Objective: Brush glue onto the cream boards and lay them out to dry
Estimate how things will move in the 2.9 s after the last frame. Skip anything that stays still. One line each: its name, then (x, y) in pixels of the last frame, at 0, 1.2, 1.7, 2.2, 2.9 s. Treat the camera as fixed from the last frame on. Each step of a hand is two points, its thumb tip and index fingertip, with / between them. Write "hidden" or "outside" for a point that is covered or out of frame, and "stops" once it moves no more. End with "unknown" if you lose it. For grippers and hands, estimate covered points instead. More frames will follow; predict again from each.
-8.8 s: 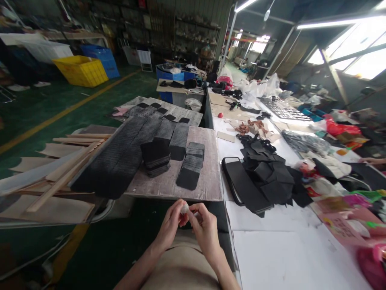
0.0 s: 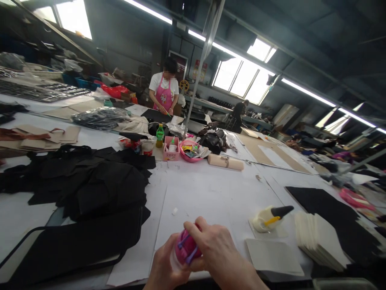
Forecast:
translucent pink water bottle: (182, 255) hidden (218, 265) (218, 266) (216, 271)
pink bottle lid with purple handle: (189, 244) (234, 243) (229, 246) (232, 250) (235, 263)
right hand: (186, 263)/(187, 232) (239, 251)/(236, 244) (230, 266)/(229, 250) (239, 267)/(233, 254) (249, 274)/(240, 276)

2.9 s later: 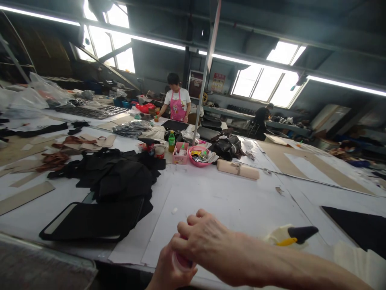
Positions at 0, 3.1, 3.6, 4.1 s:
translucent pink water bottle: (182, 262) outside outside hidden
pink bottle lid with purple handle: (186, 246) hidden hidden (134, 284)
left hand: (194, 262)/(190, 246) outside/(192, 273) outside/(141, 285) unknown

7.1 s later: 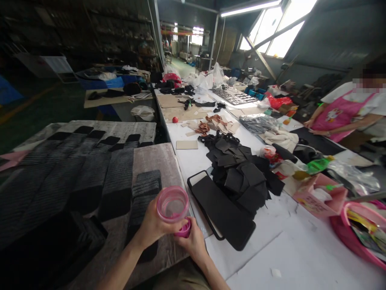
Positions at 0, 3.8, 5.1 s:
translucent pink water bottle: (173, 206) (169, 183) (169, 183)
pink bottle lid with purple handle: (183, 228) (174, 221) (174, 221)
small white tissue: (276, 273) (279, 278) outside
left hand: (183, 218)/(180, 196) (203, 264)/(193, 253) outside
right hand: (177, 238)/(183, 221) (284, 288)/(278, 274) outside

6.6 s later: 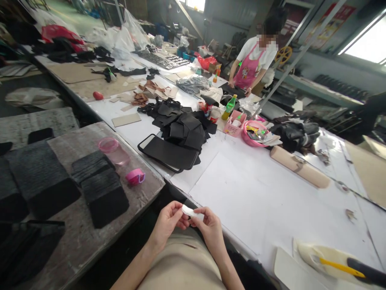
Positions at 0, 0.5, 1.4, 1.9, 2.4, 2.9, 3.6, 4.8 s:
small white tissue: (191, 212) (187, 211) (191, 215) (185, 218) (185, 222) (183, 222) (185, 220) (180, 220)
left hand: (186, 208)/(184, 210) (181, 211)/(180, 212) (185, 215)/(184, 217) (186, 218)/(185, 221) (182, 219)/(179, 222) (177, 217)/(174, 220) (182, 220)/(178, 221) (182, 219)/(179, 216)
right hand: (192, 216)/(194, 213) (187, 214)/(191, 211) (190, 218)/(193, 216) (186, 219)/(185, 220) (190, 216)/(188, 222) (191, 214)/(189, 220) (191, 213)/(189, 219) (190, 211)/(188, 217)

